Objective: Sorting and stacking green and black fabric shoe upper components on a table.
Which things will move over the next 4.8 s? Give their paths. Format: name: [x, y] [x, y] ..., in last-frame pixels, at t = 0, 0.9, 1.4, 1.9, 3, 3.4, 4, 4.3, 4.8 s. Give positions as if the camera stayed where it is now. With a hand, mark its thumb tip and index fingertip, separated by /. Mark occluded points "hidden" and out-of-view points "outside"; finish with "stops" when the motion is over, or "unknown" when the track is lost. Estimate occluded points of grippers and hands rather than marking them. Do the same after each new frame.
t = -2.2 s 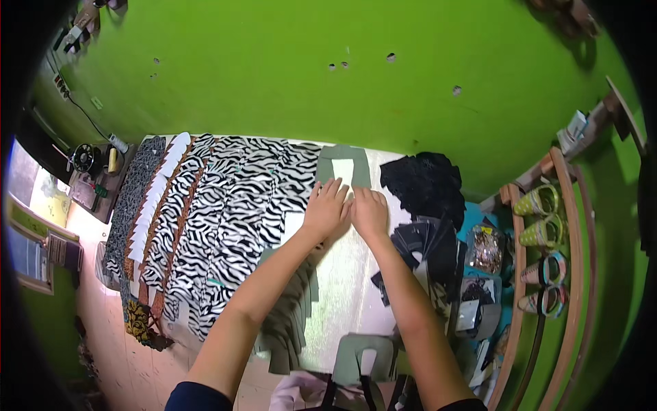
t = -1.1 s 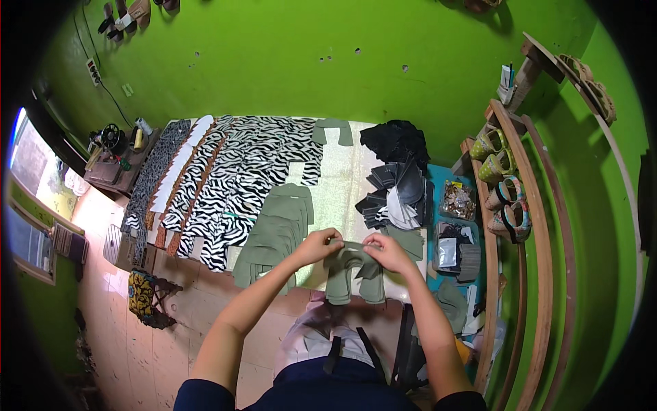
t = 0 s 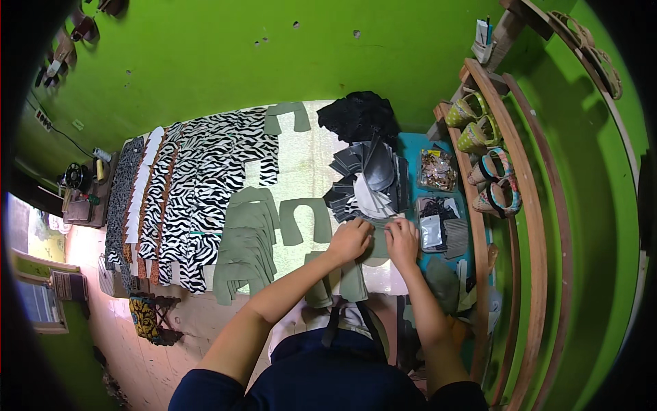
green U-shaped fabric upper: [304, 206] [304, 206] [304, 206] [304, 206] [304, 206] [304, 206] [305, 210] [300, 194] [290, 122]
small green fabric heel piece: [379, 236] [367, 226] [337, 224] [324, 217] [306, 207] [303, 204] [306, 206] [301, 191] [291, 119]
left hand: [369, 237]/[370, 228] [363, 230]/[359, 223] [323, 219]/[322, 222] [314, 221]/[313, 224] [296, 210]/[290, 213] [293, 211]/[288, 212] [291, 215]/[289, 207] [287, 199]/[283, 197] [277, 127]/[272, 125]
right hand: [387, 232]/[389, 228] [375, 223]/[375, 219] [344, 225]/[344, 217] [332, 218]/[334, 218] [317, 208]/[319, 202] [317, 204]/[318, 199] [323, 212]/[323, 201] [319, 196]/[322, 193] [309, 124]/[314, 118]

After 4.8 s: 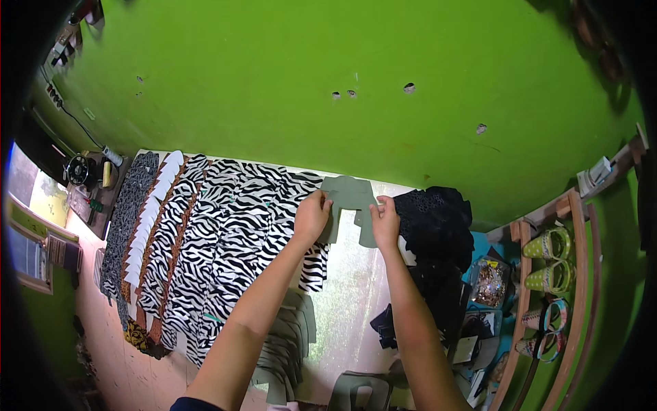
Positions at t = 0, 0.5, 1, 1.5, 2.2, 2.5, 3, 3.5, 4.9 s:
green U-shaped fabric upper: [362, 382] [362, 382] [362, 382] [365, 374] [363, 348] [357, 319] [350, 317] stops
small green fabric heel piece: hidden hidden hidden hidden hidden hidden [409, 364] [415, 364] [351, 314]
left hand: [330, 203]/[323, 198] [341, 222]/[336, 201] [356, 364]/[356, 354] [354, 379]/[354, 369] [345, 349]/[337, 338] [341, 315]/[335, 300] [397, 367]/[398, 358] [404, 367]/[400, 358] [333, 317]/[332, 304]
right hand: [371, 208]/[377, 199] [348, 218]/[356, 199] [371, 346]/[371, 339] [374, 375]/[377, 366] [379, 343]/[381, 334] [380, 316]/[383, 305] [418, 364]/[416, 360] [421, 364]/[422, 358] [367, 314]/[373, 303]

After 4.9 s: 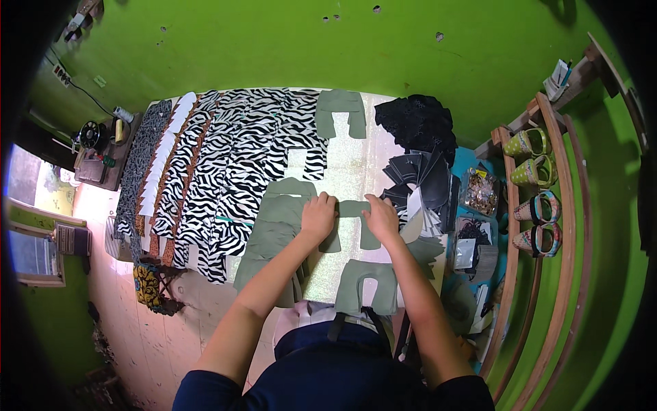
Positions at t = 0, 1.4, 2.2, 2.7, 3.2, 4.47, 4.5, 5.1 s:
green U-shaped fabric upper: [350, 215] [340, 116] stops
small green fabric heel piece: [351, 208] [340, 110] stops
green U-shaped fabric upper: [369, 271] [369, 271] [367, 266] [366, 277] [351, 234] [348, 202] stops
small green fabric heel piece: hidden hidden hidden hidden hidden [416, 265] [417, 265] [367, 216]
left hand: [334, 214]/[333, 201] [336, 142]/[330, 123] [359, 270]/[359, 260] [352, 281]/[343, 275] [330, 233]/[325, 231] [402, 262]/[399, 253] [402, 262]/[399, 254] [350, 214]/[342, 215]
right hand: [365, 209]/[370, 198] [341, 141]/[348, 124] [373, 264]/[376, 256] [381, 278]/[381, 273] [371, 230]/[369, 218] [421, 261]/[423, 254] [423, 259]/[425, 253] [380, 214]/[382, 215]

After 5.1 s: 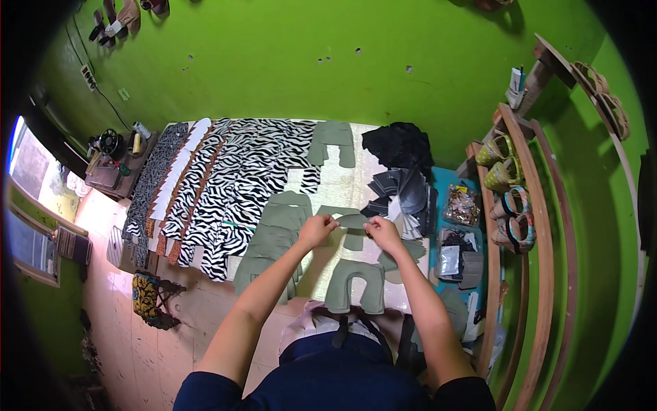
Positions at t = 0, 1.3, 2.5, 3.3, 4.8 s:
green U-shaped fabric upper: [337, 212] [340, 220] [330, 152] stops
small green fabric heel piece: [352, 221] [341, 213] [330, 147] stops
left hand: [338, 223]/[332, 225] [326, 222]/[324, 211] [327, 184]/[321, 168] [346, 278]/[347, 263] [342, 260]/[339, 260]
right hand: [366, 224]/[368, 226] [356, 222]/[364, 220] [338, 178]/[344, 164] [366, 273]/[366, 267] [353, 287]/[352, 283]

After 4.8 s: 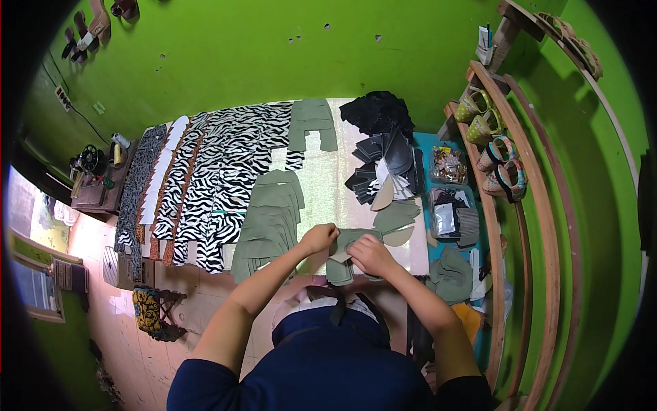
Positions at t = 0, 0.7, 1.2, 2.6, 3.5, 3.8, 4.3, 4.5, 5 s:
green U-shaped fabric upper: [348, 240] [333, 216] [325, 187] [327, 192] [327, 192] [327, 192] [327, 192] [327, 192] [323, 195]
small green fabric heel piece: hidden hidden hidden [387, 237] [386, 236] [393, 230] [344, 202] [325, 192] [325, 194]
left hand: [338, 232]/[335, 233] [321, 212]/[325, 215] [307, 199]/[302, 184] [382, 235]/[380, 233] [380, 245]/[379, 240] [389, 236]/[385, 231] [333, 209]/[328, 209] [316, 198]/[311, 196] [313, 201]/[311, 201]
right hand: [354, 256]/[352, 252] [345, 217]/[342, 213] [351, 185]/[347, 179] [397, 243]/[396, 240] [391, 240]/[394, 239] [394, 230]/[397, 228] [353, 205]/[357, 202] [337, 194]/[342, 197] [340, 195]/[345, 197]

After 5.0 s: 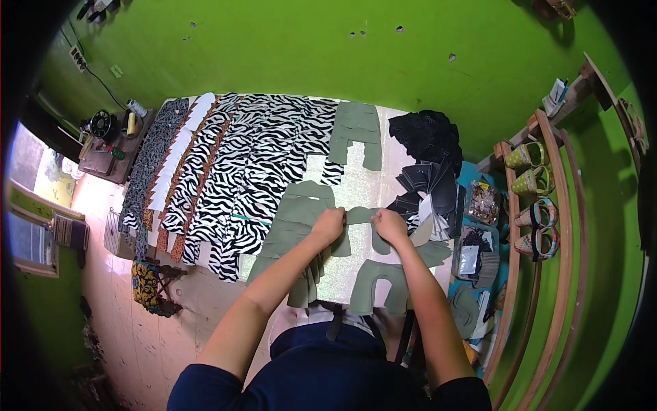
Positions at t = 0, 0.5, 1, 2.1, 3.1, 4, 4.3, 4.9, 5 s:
green U-shaped fabric upper: [359, 221] [360, 222] [365, 211] [356, 144] stops
small green fabric heel piece: [359, 215] [361, 215] [366, 206] [357, 138] stops
green U-shaped fabric upper: [381, 272] [381, 272] [381, 272] [381, 272] [380, 271] [364, 228] [368, 218] [363, 216] [363, 216]
left hand: [343, 219]/[342, 217] [342, 219]/[340, 213] [353, 209]/[347, 205] [350, 168]/[346, 149] [361, 277]/[361, 271] [345, 227]/[338, 221] [350, 214]/[346, 203] [407, 259]/[407, 252] [408, 259]/[407, 252]
right hand: [373, 218]/[378, 219] [373, 219]/[390, 207] [375, 211]/[383, 207] [357, 166]/[365, 149] [395, 277]/[394, 268] [381, 226]/[379, 217] [396, 214]/[395, 205] [424, 260]/[426, 251] [422, 260]/[425, 252]

